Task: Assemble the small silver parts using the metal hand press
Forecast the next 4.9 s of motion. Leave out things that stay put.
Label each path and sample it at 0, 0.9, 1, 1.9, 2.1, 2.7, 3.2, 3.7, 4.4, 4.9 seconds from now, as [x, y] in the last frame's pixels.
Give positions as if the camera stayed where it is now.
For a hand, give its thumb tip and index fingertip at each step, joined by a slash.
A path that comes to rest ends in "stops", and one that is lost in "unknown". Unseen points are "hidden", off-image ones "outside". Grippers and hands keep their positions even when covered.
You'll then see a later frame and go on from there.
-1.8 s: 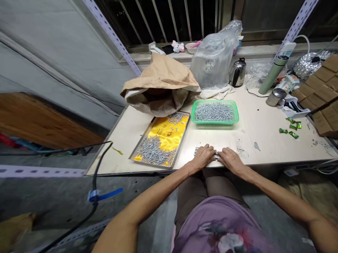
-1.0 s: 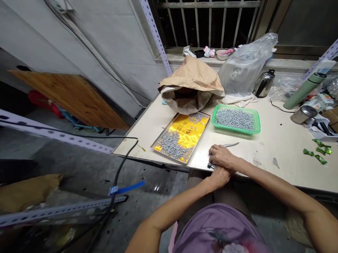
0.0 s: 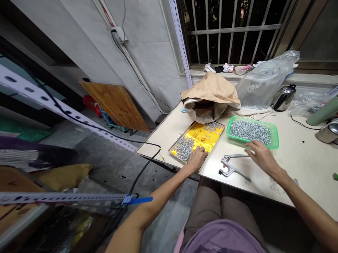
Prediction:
metal hand press pliers: [231, 166] [231, 166] [231, 166] [233, 168] [234, 169] [234, 170] [237, 171] [248, 171] [250, 167] [232, 167]
left hand: [207, 154]/[206, 158] [225, 165]/[222, 169] [225, 165]/[221, 170] [222, 172]/[218, 174] [225, 174]/[218, 175] [225, 178]/[218, 178] [222, 174]/[215, 179] [235, 177]/[239, 165] [238, 171]/[238, 166] [248, 189]/[248, 176]
right hand: [246, 148]/[242, 147] [240, 173]/[238, 174] [240, 173]/[238, 174] [240, 174]/[237, 175] [240, 174]/[237, 176] [238, 180]/[236, 156] [238, 176]/[239, 166] [241, 181]/[240, 165] [242, 171]/[241, 168] [242, 154]/[242, 155]

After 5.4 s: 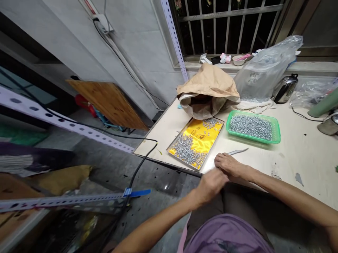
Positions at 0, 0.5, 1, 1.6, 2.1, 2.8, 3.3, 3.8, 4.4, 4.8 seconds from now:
metal hand press pliers: [231, 155] [231, 155] [235, 164] [240, 164] [241, 166] [233, 166] [237, 163] [249, 167] [249, 168] [237, 160]
left hand: [226, 179]/[227, 181] [204, 153]/[204, 156] [215, 159]/[217, 159] [221, 169]/[219, 172] [222, 171]/[218, 173] [221, 170]/[220, 174] [230, 170]/[231, 162] [237, 168]/[237, 161] [232, 162]/[234, 152] [198, 154]/[201, 153]
right hand: [217, 167]/[218, 169] [250, 124]/[247, 121] [239, 173]/[237, 170] [240, 171]/[238, 174] [239, 172]/[238, 172] [236, 170]/[236, 155] [239, 168]/[239, 158] [242, 167]/[242, 161] [240, 168]/[240, 153] [221, 163]/[221, 168]

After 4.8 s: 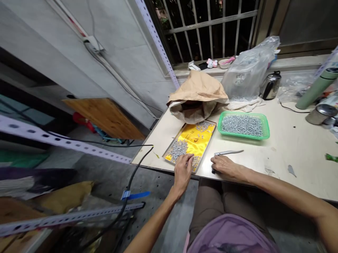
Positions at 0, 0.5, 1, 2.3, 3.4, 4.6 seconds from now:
metal hand press pliers: [222, 155] [222, 155] [224, 160] [224, 163] [229, 165] [230, 164]
left hand: [191, 157]/[194, 155] [196, 156]/[196, 160] [195, 157]/[195, 158] [196, 158]/[197, 161] [221, 168]/[216, 173] [219, 174]/[215, 177]
right hand: [216, 163]/[216, 168] [218, 141]/[215, 140] [231, 164]/[228, 162] [236, 167]/[232, 168] [239, 168]/[234, 169] [239, 169]/[235, 171]

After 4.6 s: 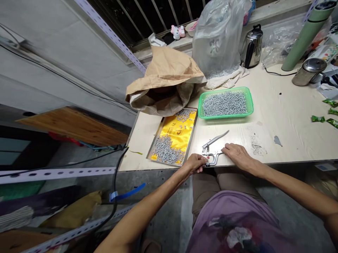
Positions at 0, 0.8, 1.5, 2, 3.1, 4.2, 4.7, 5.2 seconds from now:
metal hand press pliers: [213, 152] [212, 151] [214, 151] [214, 152] [224, 149] [225, 146] [211, 151] [214, 151]
left hand: [209, 160]/[205, 164] [211, 159]/[207, 163] [212, 159]/[207, 163] [209, 160]/[206, 163] [224, 157]/[225, 141] [225, 151]/[225, 143] [238, 167]/[234, 153] [240, 172]/[237, 153]
right hand: [227, 152]/[225, 154] [217, 132]/[218, 135] [225, 156]/[221, 139] [225, 156]/[223, 141] [229, 159]/[226, 143] [229, 151]/[226, 143] [219, 136]/[218, 136] unknown

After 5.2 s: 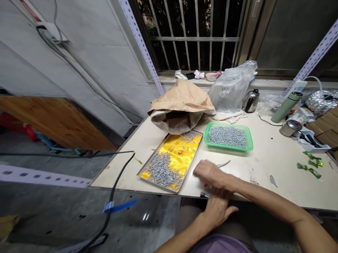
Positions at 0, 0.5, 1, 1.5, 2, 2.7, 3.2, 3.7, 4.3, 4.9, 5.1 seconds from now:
left hand: [238, 210]/[236, 186] [177, 164]/[178, 167] [176, 169]/[177, 172] [181, 153]/[180, 153] [178, 169]/[178, 170] [178, 167]/[174, 168] [197, 176]/[195, 176] [215, 184]/[212, 182] [204, 183]/[202, 186] [209, 187]/[202, 193] [210, 189]/[203, 194]

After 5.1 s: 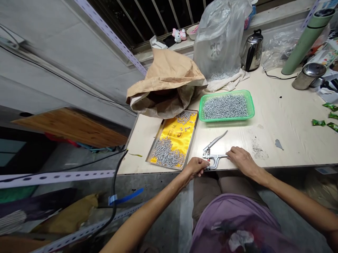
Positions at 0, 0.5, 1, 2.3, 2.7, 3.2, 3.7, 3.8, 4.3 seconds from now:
metal hand press pliers: [214, 154] [214, 154] [214, 154] [223, 150] [221, 149] [208, 156] [210, 155] [207, 155] [209, 156]
left hand: [212, 163]/[206, 168] [212, 163]/[206, 168] [206, 161]/[204, 167] [224, 153]/[221, 151] [225, 154]/[222, 143] [239, 171]/[233, 155] [241, 172]/[234, 152] [237, 170]/[233, 153] [178, 150]/[179, 154]
right hand: [228, 156]/[229, 158] [225, 160]/[217, 138] [226, 157]/[222, 148] [226, 151]/[228, 152] [229, 155]/[224, 142] [213, 150]/[212, 152] [194, 154]/[195, 156] [193, 141]/[192, 142] [221, 131]/[215, 127]

